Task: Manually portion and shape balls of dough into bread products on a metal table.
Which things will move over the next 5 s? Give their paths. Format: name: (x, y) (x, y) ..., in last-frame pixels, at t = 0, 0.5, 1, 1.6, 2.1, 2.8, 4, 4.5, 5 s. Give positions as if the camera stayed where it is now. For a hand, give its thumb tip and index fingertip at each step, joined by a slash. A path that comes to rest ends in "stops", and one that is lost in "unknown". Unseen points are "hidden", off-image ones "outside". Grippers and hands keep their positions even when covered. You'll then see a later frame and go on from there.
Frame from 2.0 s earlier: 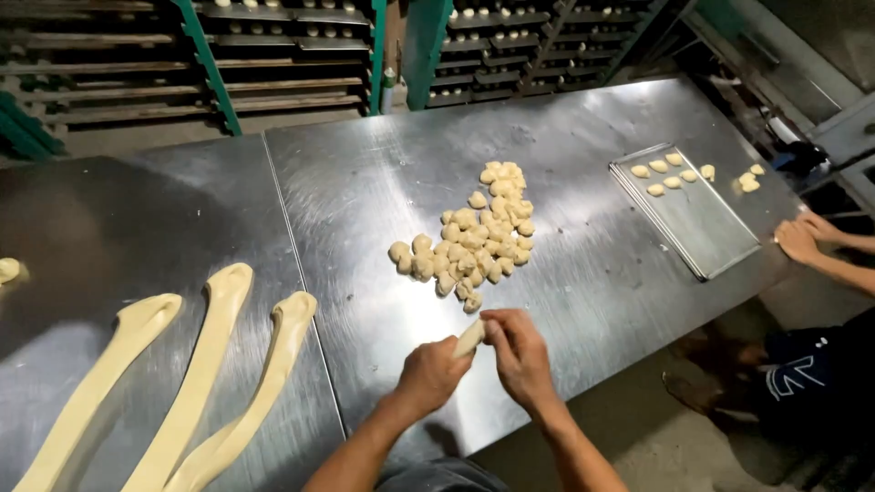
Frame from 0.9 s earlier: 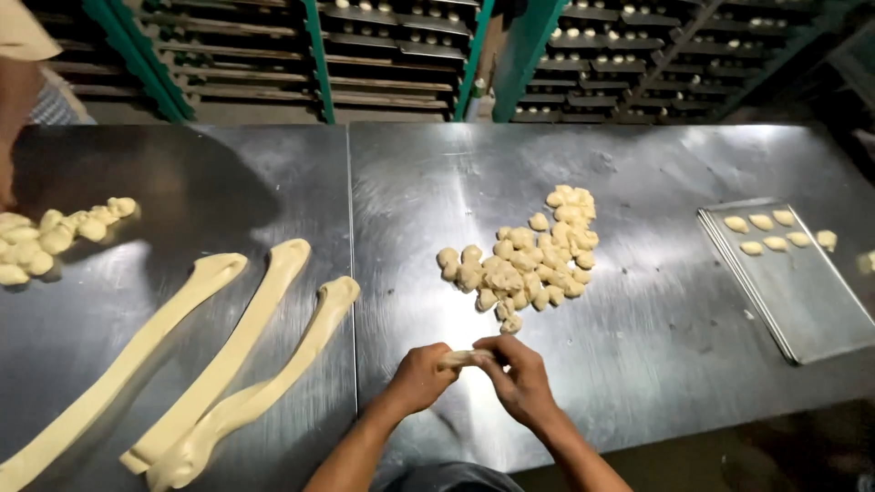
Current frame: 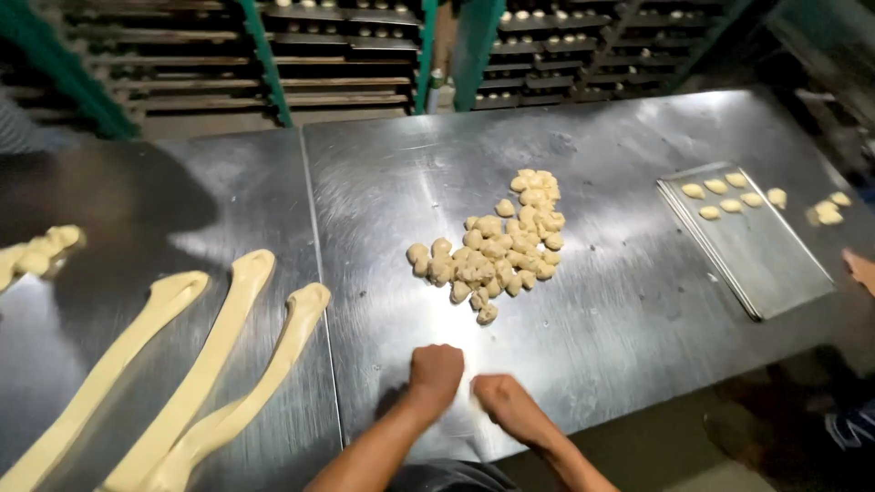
short piece of dough rope: (474, 396) (459, 357) (495, 349) (515, 349) hidden hidden hidden hidden hidden
long dough strip: (257, 398) (257, 398) (257, 398) (257, 398) (238, 387) (209, 400) (444, 401) (422, 374) (446, 385)
left hand: (454, 358)/(448, 362) (450, 373)/(437, 340) (482, 365)/(470, 366) (434, 406)/(423, 399) (213, 444)/(191, 443) (134, 459)/(120, 454) (355, 455)/(314, 411) (331, 422)/(310, 380) (399, 420)/(373, 400)
right hand: (483, 372)/(476, 393) (468, 359)/(459, 345) (497, 349)/(487, 326) (499, 337)/(499, 339) (361, 280)/(346, 246) (279, 372)/(261, 363) (358, 422)/(372, 366) (497, 323)/(521, 296) (553, 369)/(568, 335)

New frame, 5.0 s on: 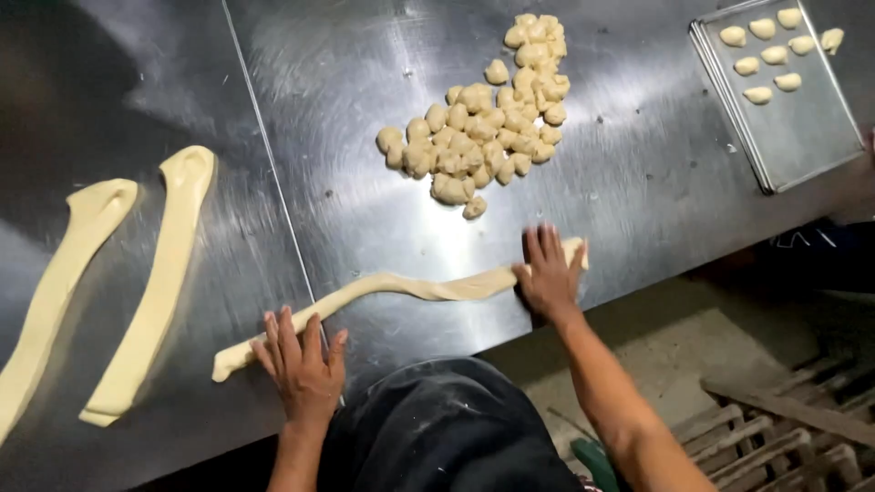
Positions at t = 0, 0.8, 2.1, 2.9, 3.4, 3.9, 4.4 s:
long dough strip: (403, 286) (413, 275) (362, 278) (340, 281) (335, 282) (332, 286) (299, 296)
left hand: (342, 335)/(314, 317) (391, 313)/(366, 304) (436, 311)/(434, 289) (472, 313)/(465, 285) (467, 265)/(443, 280) (440, 252)/(435, 257) (355, 244)/(354, 236)
right hand: (515, 265)/(532, 229) (555, 168)/(583, 130) (564, 287)/(565, 257) (481, 294)/(482, 275) (465, 256)/(465, 239) (447, 227)/(447, 235) (378, 353)/(390, 353)

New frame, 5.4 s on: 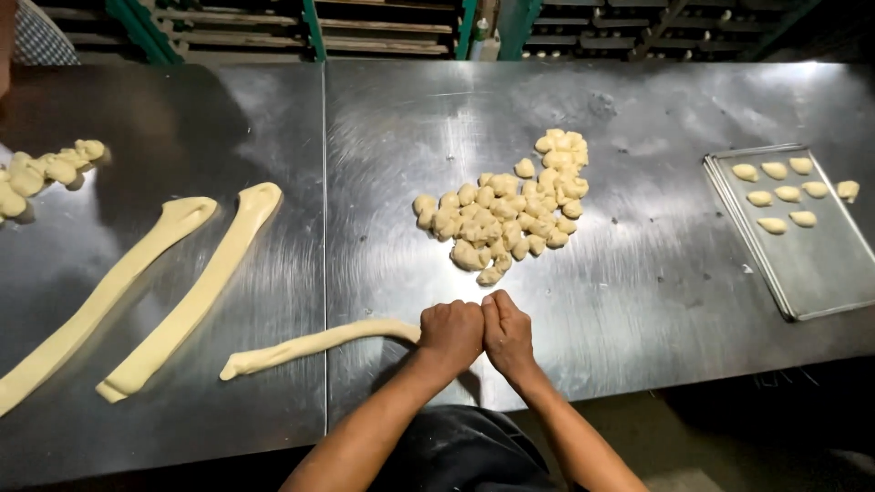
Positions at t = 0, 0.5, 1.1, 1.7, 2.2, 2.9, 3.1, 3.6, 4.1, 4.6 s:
long dough strip: (358, 329) (350, 336) (356, 324) (347, 326) (328, 321) (323, 323) (324, 338) (349, 326) (318, 334) (313, 344)
left hand: (474, 321)/(471, 324) (430, 290)/(418, 304) (448, 315)/(428, 316) (475, 328)/(464, 329) (450, 333)/(446, 333) (392, 292)/(391, 292) (400, 304)/(392, 276) (500, 318)/(494, 315) (434, 328)/(432, 332) (417, 292)/(413, 258)
right hand: (487, 297)/(488, 312) (493, 316)/(482, 303) (523, 222)/(527, 195) (485, 300)/(486, 285) (446, 311)/(444, 305) (434, 338)/(437, 358) (424, 303)/(429, 283) (495, 293)/(491, 283) (442, 295)/(445, 317) (417, 299)/(423, 268)

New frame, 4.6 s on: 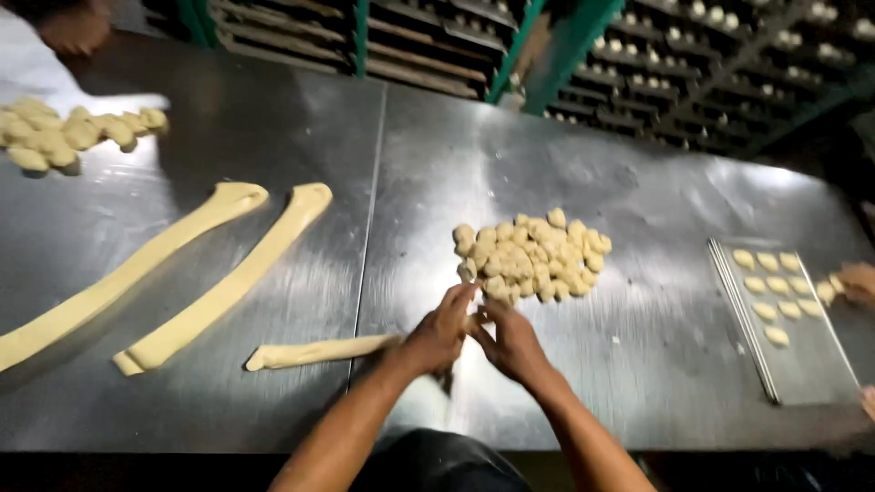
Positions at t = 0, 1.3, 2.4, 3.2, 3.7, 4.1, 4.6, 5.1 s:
long dough strip: (355, 347) (364, 335) (345, 351) (367, 342) (328, 354) (327, 337) (320, 333) (312, 347)
left hand: (454, 312)/(456, 280) (468, 314)/(476, 278) (429, 312)/(427, 310) (485, 332)/(485, 331) (410, 305)/(411, 302) (438, 315)/(441, 286) (446, 339)/(446, 336) (396, 301)/(396, 300)
right hand: (468, 317)/(478, 289) (477, 324)/(479, 309) (446, 407)/(462, 410) (505, 307)/(498, 317) (428, 343)/(433, 346) (460, 317)/(468, 302) (454, 308)/(448, 306) (388, 364)/(412, 369)

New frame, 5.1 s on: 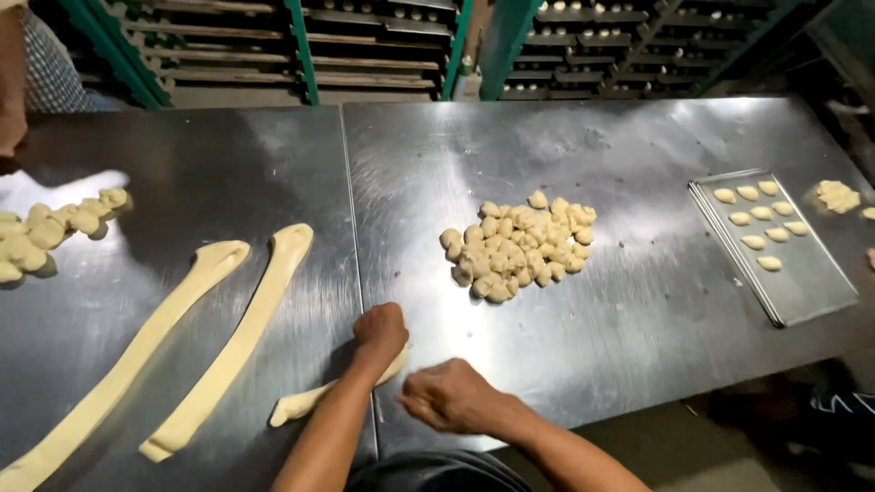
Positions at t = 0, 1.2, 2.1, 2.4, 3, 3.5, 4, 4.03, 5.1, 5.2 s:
long dough strip: (325, 394) (323, 398) (317, 409) (329, 396) (336, 400) (324, 424) (384, 412) (382, 416) (462, 345) (390, 391)
left hand: (396, 327)/(396, 325) (438, 377)/(437, 374) (388, 338)/(389, 301) (407, 354)/(408, 356) (475, 357)/(475, 349) (387, 333)/(385, 315) (469, 358)/(456, 362) (473, 358)/(462, 362) (461, 361)/(459, 354) (476, 361)/(464, 359)
right hand: (404, 401)/(429, 399) (439, 343)/(434, 344) (415, 324)/(411, 292) (413, 341)/(418, 323) (487, 327)/(483, 335) (416, 373)/(418, 360) (476, 343)/(477, 329) (476, 343)/(476, 330) (486, 342)/(491, 330) (486, 340)/(491, 326)

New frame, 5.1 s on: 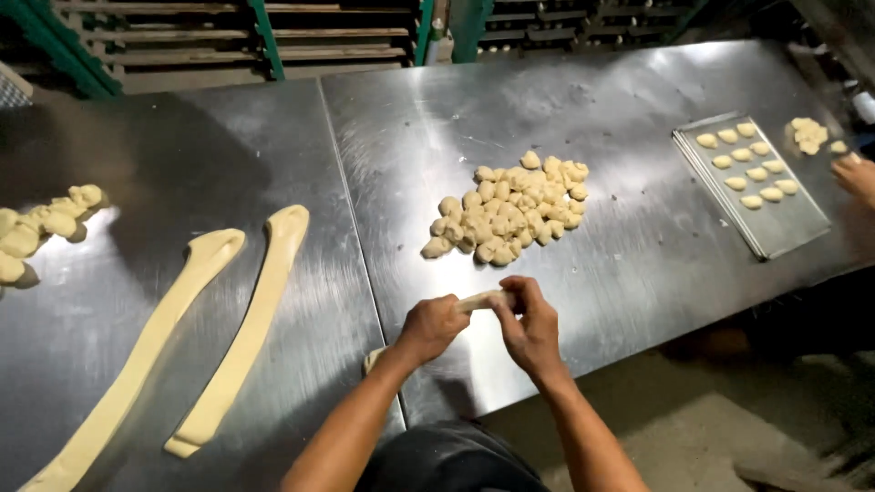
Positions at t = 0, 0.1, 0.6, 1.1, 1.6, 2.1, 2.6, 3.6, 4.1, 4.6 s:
long dough strip: (465, 305) (400, 357) (432, 306) (440, 304) (505, 311) (484, 315) (461, 319) (420, 311) (489, 313) (428, 303)
left hand: (464, 321)/(462, 315) (479, 318)/(467, 318) (421, 299)/(420, 305) (450, 308)/(442, 277) (504, 320)/(500, 320) (433, 348)/(423, 306) (467, 332)/(460, 334) (417, 310)/(408, 266) (488, 329)/(484, 333) (425, 309)/(423, 312)
right hand: (488, 299)/(492, 287) (488, 297)/(491, 284) (445, 305)/(452, 323) (466, 309)/(465, 294) (516, 295)/(512, 313) (456, 330)/(449, 300) (473, 315)/(464, 306) (433, 323)/(423, 303) (493, 306)/(481, 304) (453, 376)/(470, 387)

